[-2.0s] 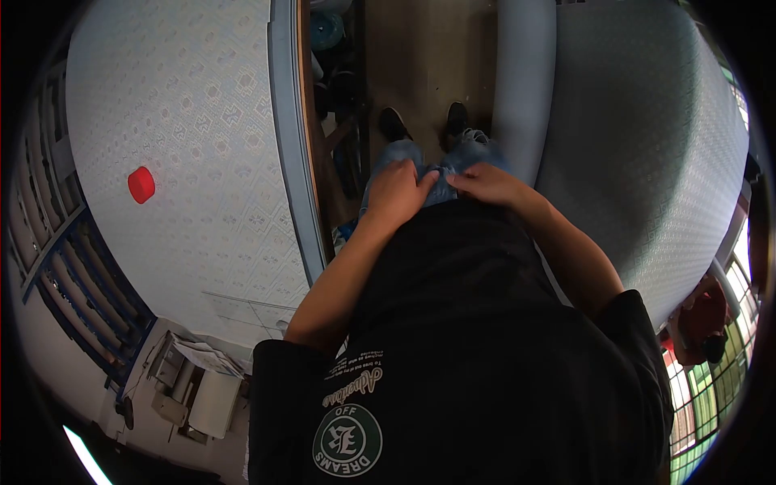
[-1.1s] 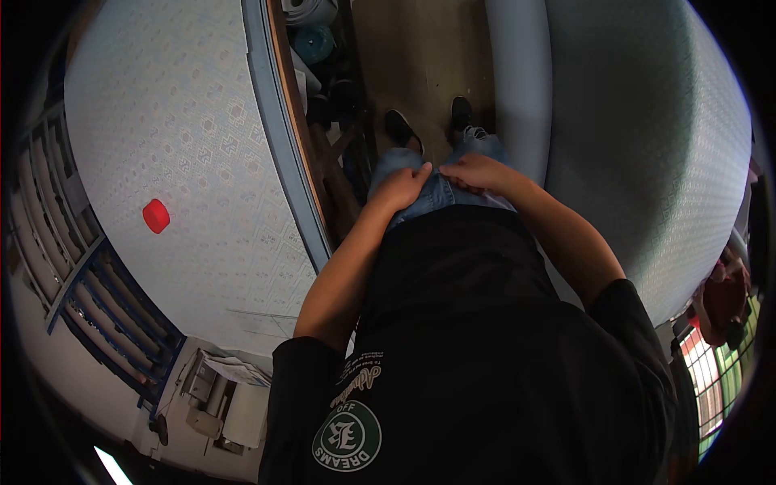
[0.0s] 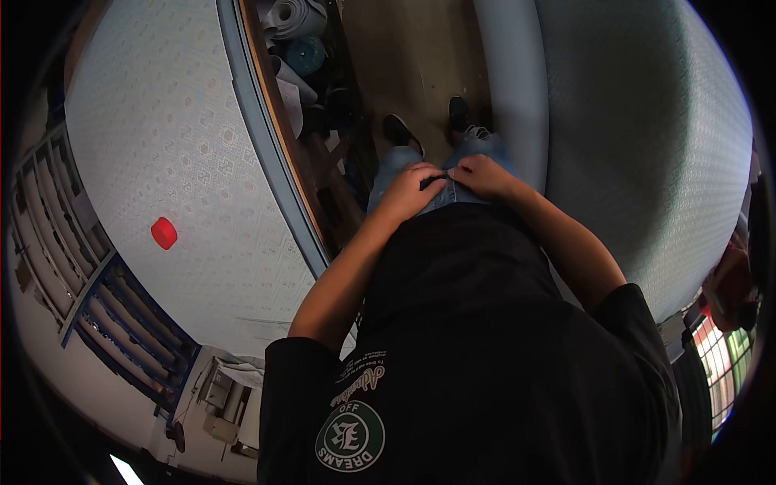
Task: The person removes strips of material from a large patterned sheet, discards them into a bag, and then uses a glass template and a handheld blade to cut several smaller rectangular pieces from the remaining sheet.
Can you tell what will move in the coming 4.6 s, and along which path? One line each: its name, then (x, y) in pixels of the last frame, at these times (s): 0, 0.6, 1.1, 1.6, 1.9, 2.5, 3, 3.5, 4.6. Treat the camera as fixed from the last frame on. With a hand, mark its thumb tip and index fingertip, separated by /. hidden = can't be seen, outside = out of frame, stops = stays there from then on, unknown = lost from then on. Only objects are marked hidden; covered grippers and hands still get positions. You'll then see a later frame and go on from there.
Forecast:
left hand: (444, 182)/(439, 169) (396, 163)/(394, 160) (399, 225)/(402, 227) (364, 180)/(367, 172) (387, 205)/(382, 201) (344, 117)/(352, 118) (318, 177)/(323, 174) (250, 275)/(251, 275) (361, 353)/(356, 358)
right hand: (451, 171)/(462, 179) (543, 156)/(541, 165) (570, 165)/(569, 172) (502, 64)/(505, 72) (487, 34)/(486, 43) outside outside outside (273, 293)/(275, 287)

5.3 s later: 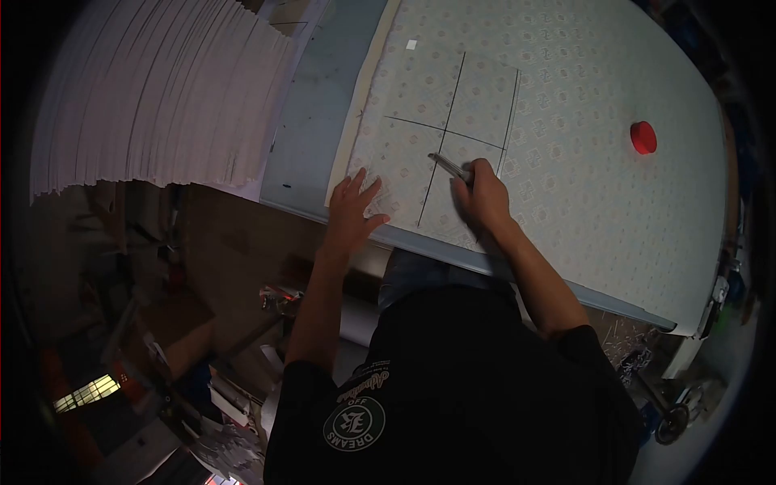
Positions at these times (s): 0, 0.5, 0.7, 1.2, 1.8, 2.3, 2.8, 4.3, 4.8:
grey handheld blade: (452, 169) (551, 221) (523, 234) (485, 220) stops
right hand: (456, 182)/(472, 170) (537, 226)/(543, 219) (513, 240)/(516, 236) (450, 240)/(470, 224) stops

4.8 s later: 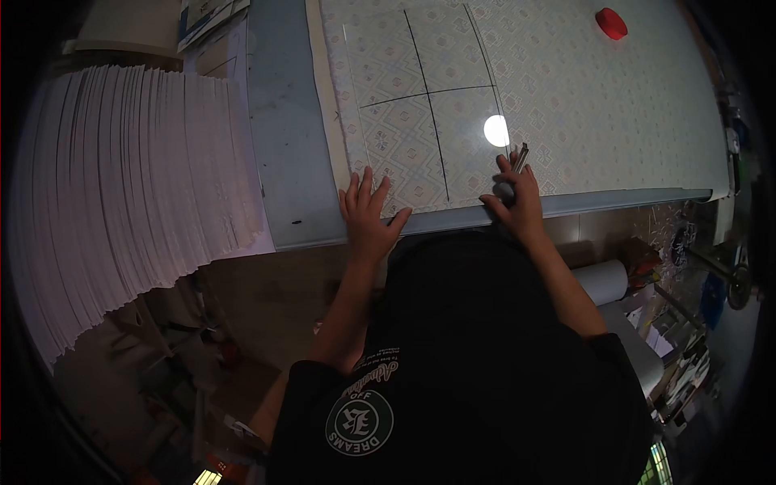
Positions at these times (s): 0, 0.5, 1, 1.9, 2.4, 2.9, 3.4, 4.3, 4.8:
grey handheld blade: (515, 169) (528, 170) (553, 189) (530, 205) (529, 204) (517, 123) (505, 76) (482, 3) outside
left hand: (408, 210)/(387, 179) (408, 210)/(386, 179) (408, 210)/(386, 180) (493, 176)/(484, 117) (493, 178)/(484, 115) (483, 158)/(481, 101) (462, 97)/(446, 38) (453, 91)/(445, 37) (448, 89)/(431, 34)
right hand: (487, 197)/(500, 176) (490, 193)/(509, 165) (552, 184)/(557, 177) (526, 207)/(534, 202) (523, 207)/(532, 204) (510, 124)/(520, 121) (499, 76)/(508, 71) (480, 5)/outside outside

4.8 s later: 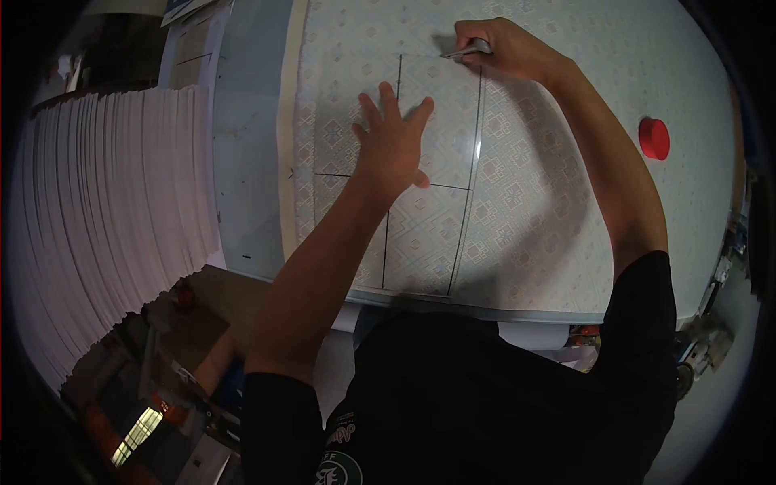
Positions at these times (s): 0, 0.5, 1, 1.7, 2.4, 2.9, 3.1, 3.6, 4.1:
grey handheld blade: (468, 50) (333, 43) (444, 122) (464, 308) (456, 306) (393, 301) (390, 301) (326, 293) (324, 291)
left hand: (418, 180)/(423, 101) (416, 182)/(425, 103) (404, 219)/(388, 177) (379, 258)/(357, 203) (380, 256)/(358, 200) (374, 257)/(354, 204) (336, 251)/(349, 205) (325, 234)/(352, 200) (338, 243)/(358, 207)
right hand: (463, 57)/(463, 46) (332, 51)/(329, 40) (438, 134)/(438, 121) (473, 312)/(464, 309) (465, 311)/(465, 307) (398, 301)/(394, 299) (390, 300)/(384, 298) (323, 294)/(321, 289) (333, 300)/(325, 296)

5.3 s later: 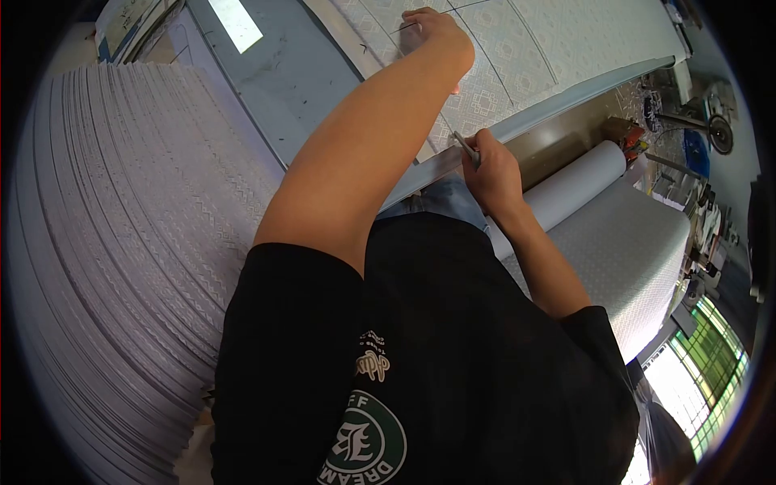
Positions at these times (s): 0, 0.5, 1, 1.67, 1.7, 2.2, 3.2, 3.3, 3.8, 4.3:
grey handheld blade: (467, 148) (437, 98) (375, 21) outside outside (432, 182) (611, 194) (612, 196) (641, 167) (647, 141)
left hand: (442, 88)/(435, 37) (436, 52)/(426, 21) (419, 37)/(418, 14) (415, 33)/(415, 12) (417, 32)/(417, 11) (406, 21)/(414, 7) (415, 46)/(410, 14) (416, 46)/(412, 14) outside outside
right hand: (463, 151)/(472, 145) (434, 102)/(442, 94) (372, 19)/(381, 6) outside outside (420, 179)/(417, 161) (606, 194)/(610, 190) (607, 195)/(610, 191) (637, 162)/(640, 162) (645, 142)/(646, 141)

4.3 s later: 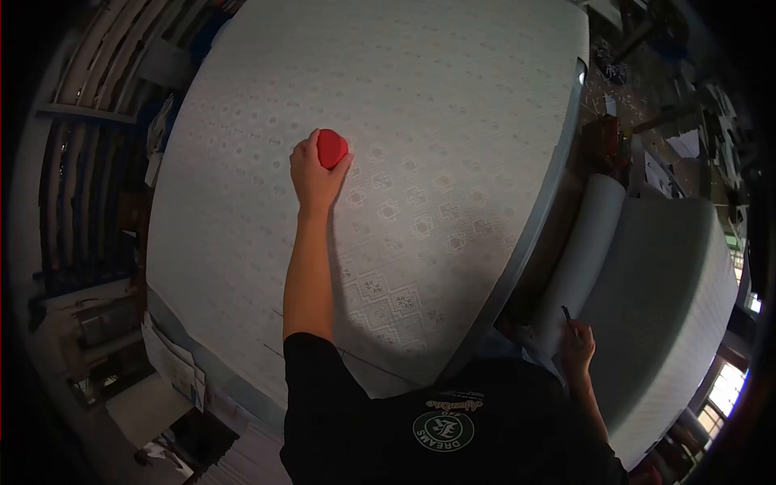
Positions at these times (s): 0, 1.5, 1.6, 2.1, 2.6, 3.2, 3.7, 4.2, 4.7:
glass template with black cross lines: (346, 373) (328, 384) (329, 382) (375, 284) stops
grey handheld blade: (570, 323) (467, 232) (466, 233) (461, 246) (447, 264) (468, 267) stops
red round cap: (331, 148) (210, 179) hidden hidden hidden hidden hidden hidden hidden
left hand: (348, 159)/(316, 132) (364, 386)/(342, 397) (371, 385)/(351, 399) (451, 307)/(407, 309) (442, 358)/(395, 354) (446, 351)/(398, 347) stops
right hand: (565, 329)/(567, 326) (471, 246)/(455, 232) (472, 246)/(455, 233) (471, 270)/(451, 248) (460, 291)/(439, 270) (479, 303)/(466, 279) stops

